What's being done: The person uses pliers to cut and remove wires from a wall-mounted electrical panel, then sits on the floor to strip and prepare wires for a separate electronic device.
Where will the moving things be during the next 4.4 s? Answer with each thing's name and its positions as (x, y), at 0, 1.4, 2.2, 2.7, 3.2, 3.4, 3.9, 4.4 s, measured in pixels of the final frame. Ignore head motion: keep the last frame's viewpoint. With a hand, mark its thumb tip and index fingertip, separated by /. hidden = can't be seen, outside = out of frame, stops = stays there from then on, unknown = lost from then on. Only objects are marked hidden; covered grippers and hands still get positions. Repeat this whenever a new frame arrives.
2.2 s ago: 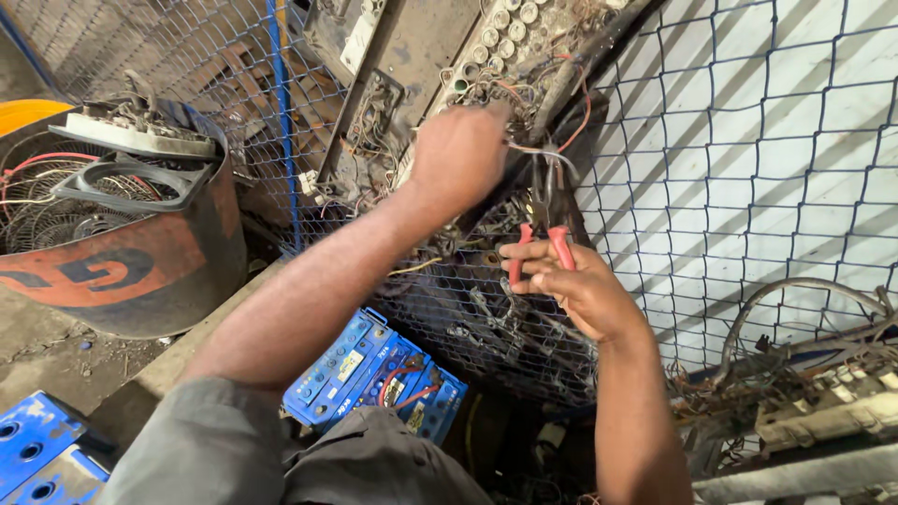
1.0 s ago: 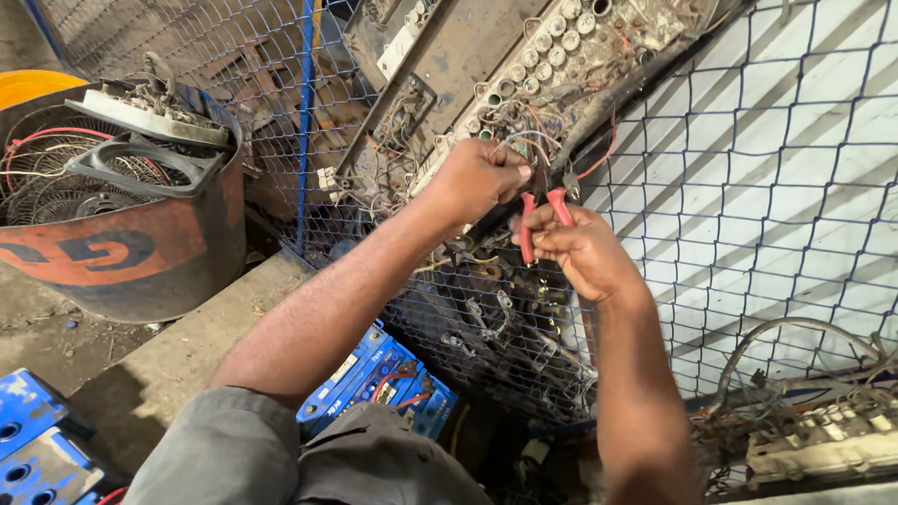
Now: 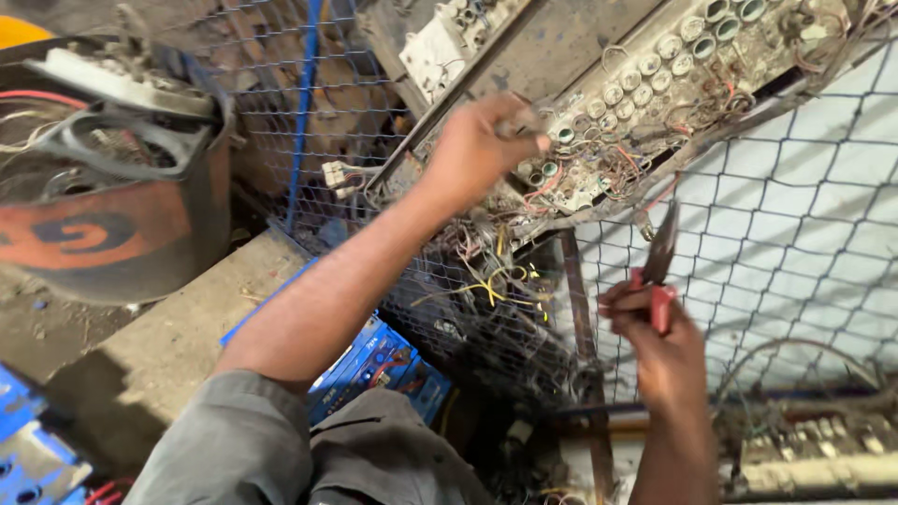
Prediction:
red-handled pliers: (655, 274) (618, 257) hidden hidden hidden hidden (411, 163) (401, 152)
bunch of cut wires: (522, 123) (533, 129) (484, 106) (505, 106) (508, 111) (509, 111) (491, 91) (480, 79)
wire with black bulb socket: hidden hidden (654, 156) (650, 153) (644, 155) (690, 169) (828, 211) (785, 284)
left hand: (547, 142)/(534, 129) (554, 139)/(556, 146) (508, 119)/(463, 103) (520, 120)/(482, 99) (526, 120)/(485, 106) (527, 113)/(488, 102) (515, 107)/(470, 92) (496, 98)/(451, 81)
right hand: (621, 322)/(618, 309) (587, 250)/(624, 231) (581, 172)/(584, 170) (578, 168)/(587, 184) (590, 185)/(596, 195) (581, 186)/(594, 197) (837, 214)/(814, 217) (780, 289)/(766, 292)

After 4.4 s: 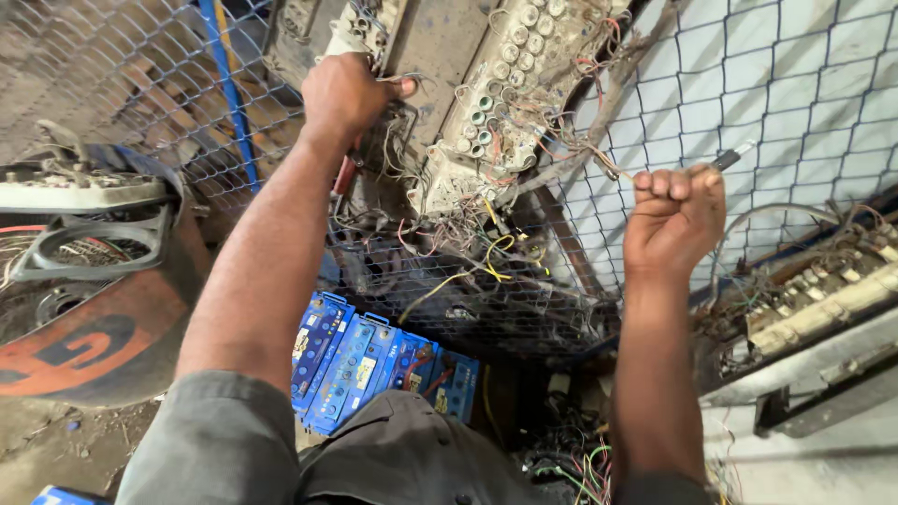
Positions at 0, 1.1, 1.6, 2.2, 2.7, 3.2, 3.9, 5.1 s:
red-handled pliers: (347, 168) (509, 204) (563, 165) (559, 185) (550, 175) (529, 172) (608, 148) (571, 115)
bunch of cut wires: (393, 77) (543, 111) (534, 95) (505, 77) (543, 125) (483, 152) (518, 93) (519, 66)
left hand: (413, 89)/(368, 88) (554, 107)/(531, 105) (547, 104)/(534, 90) (532, 73)/(520, 76) (557, 127)/(543, 117) (499, 148)/(502, 155) (526, 94)/(511, 84) (550, 67)/(526, 78)
right hand: (709, 171)/(700, 178) (496, 236)/(521, 202) (547, 215)/(533, 191) (568, 244)/(527, 220) (567, 214)/(525, 199) (539, 211)/(515, 201) (625, 209)/(619, 163) (574, 146)/(582, 120)

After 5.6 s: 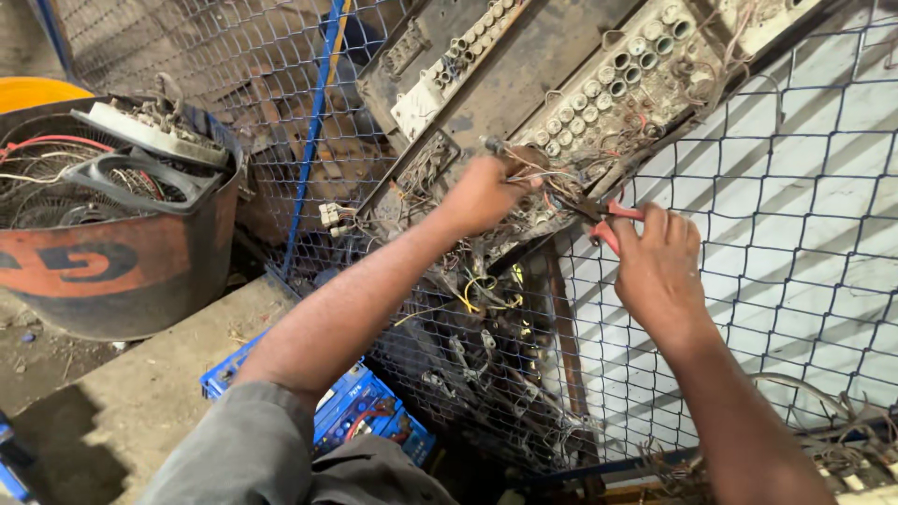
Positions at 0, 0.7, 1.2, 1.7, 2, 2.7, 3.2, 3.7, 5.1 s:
red-handled pliers: (598, 215) (601, 215) (594, 206) (600, 213) (596, 213) (612, 219) (589, 217) (592, 229) (425, 220)
bunch of cut wires: (530, 171) (543, 193) (583, 167) (583, 140) (574, 127) (628, 147) (636, 136) (573, 119) (425, 153)
left hand: (538, 182)/(543, 166) (540, 217)/(532, 169) (587, 188)/(579, 177) (598, 155)/(582, 157) (598, 135)/(591, 145) (629, 163)/(623, 149) (632, 149)/(616, 141) (590, 85)/(579, 121) (443, 157)/(456, 179)
right hand: (620, 244)/(616, 217) (612, 242)/(622, 229) (601, 230)/(620, 217) (603, 232)/(624, 229) (626, 250)/(623, 228) (639, 268)/(620, 226) (601, 275)/(614, 240) (605, 265)/(597, 238) (526, 210)/(531, 211)

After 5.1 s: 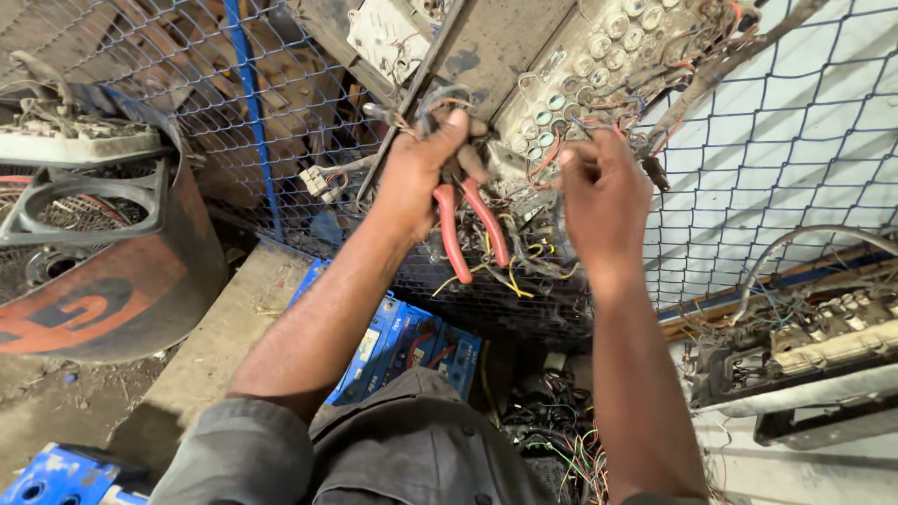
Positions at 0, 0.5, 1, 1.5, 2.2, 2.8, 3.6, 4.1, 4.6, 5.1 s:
red-handled pliers: (457, 196) (493, 194) (494, 192) (483, 197) (492, 213) (493, 203) (499, 214) (493, 216) (483, 209) (471, 205)
bunch of cut wires: (432, 112) (484, 117) (494, 123) (494, 112) (516, 127) (506, 127) (506, 123) (499, 129) (492, 119) (472, 105)
reddish wire with dark socket: (584, 135) (578, 136) (572, 141) (566, 134) (574, 134) (573, 127) (582, 127) (649, 162) (634, 201) (603, 282)
left hand: (458, 113)/(478, 134) (540, 148)/(527, 167) (534, 140)/(531, 154) (537, 133)/(508, 163) (553, 140)/(504, 139) (542, 142)/(500, 147) (538, 144)/(498, 123) (533, 143)/(496, 130) (531, 134)/(480, 109) (506, 117)/(464, 104)
right hand: (574, 151)/(577, 148) (569, 150)/(573, 134) (558, 158)/(577, 127) (544, 137)/(568, 145) (564, 134)/(579, 150) (553, 130)/(581, 137) (568, 129)/(589, 134) (637, 179)/(641, 172) (648, 221)/(626, 209) (618, 299)/(594, 281)

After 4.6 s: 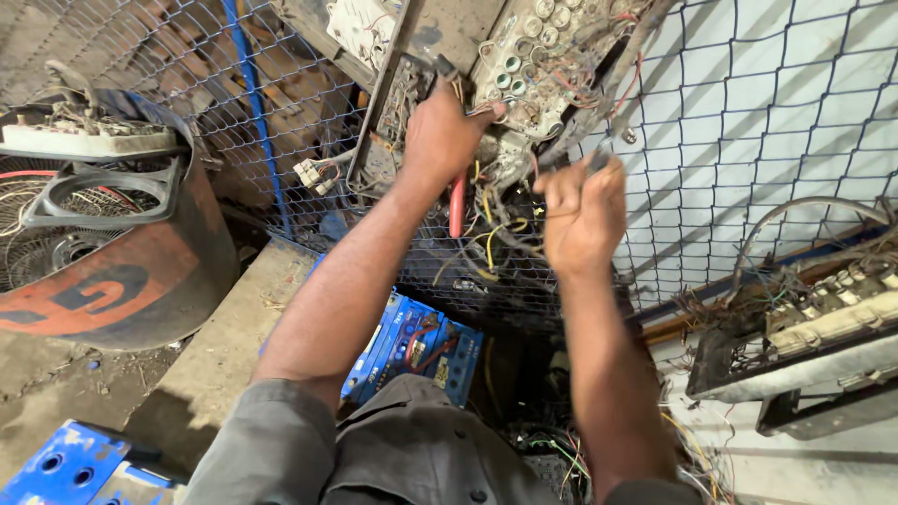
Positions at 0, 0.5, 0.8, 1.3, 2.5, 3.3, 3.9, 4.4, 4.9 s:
red-handled pliers: (459, 185) (447, 182) (447, 177) (436, 178) (525, 267) (565, 197) (534, 179) (533, 174) (579, 207)
bunch of cut wires: (463, 95) (443, 82) (437, 77) (417, 94) (448, 106) (495, 83) (554, 91) (573, 96) (486, 48)
reddish wire with dark socket: (592, 163) (560, 241) (565, 243) (606, 174) hidden hidden hidden hidden hidden
left hand: (500, 109)/(453, 87) (475, 93)/(436, 82) (473, 91)/(433, 80) (459, 109)/(443, 114) (494, 128)/(481, 137) (517, 98)/(498, 115) (561, 109)/(548, 96) (576, 117)/(562, 104) (533, 46)/(534, 62)
right hand: (604, 181)/(586, 173) (572, 256)/(553, 242) (577, 257)/(556, 246) (609, 184)/(603, 172) (520, 301)/(523, 282) (572, 234)/(572, 206) (539, 205)/(549, 190) (530, 200)/(541, 189) (590, 232)/(592, 202)

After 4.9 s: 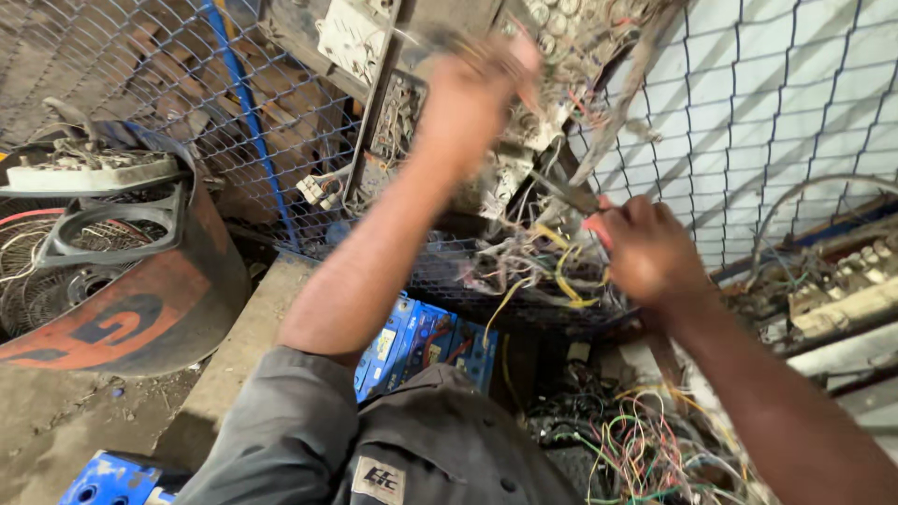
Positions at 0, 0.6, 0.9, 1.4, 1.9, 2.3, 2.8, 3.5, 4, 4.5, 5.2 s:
red-handled pliers: (589, 208) (658, 195) (543, 201) (452, 141) (453, 167) (455, 171) hidden hidden hidden hidden hidden
bunch of cut wires: (484, 59) (483, 134) (491, 156) (430, 80) (513, 78) (523, 86) (529, 87) (530, 84) (536, 82) (540, 73) (535, 71)
left hand: (533, 53)/(535, 69) (510, 147)/(517, 137) (524, 160)/(538, 166) (474, 87)/(474, 94) (533, 94)/(483, 101) (550, 105)/(493, 100) (554, 118)/(498, 106) (555, 106)/(513, 95) (553, 103)/(513, 96) (550, 106)/(524, 98) (537, 101)/(520, 92)
right hand: (602, 232)/(603, 202) (610, 227)/(613, 204) (542, 235)/(544, 210) (545, 158)/(568, 113) (565, 144)/(571, 154) (586, 146)/(585, 151) (581, 135)/(578, 159) (579, 134)/(596, 162) (583, 138)/(603, 154) (589, 137)/(609, 150) (573, 166)/(594, 172)

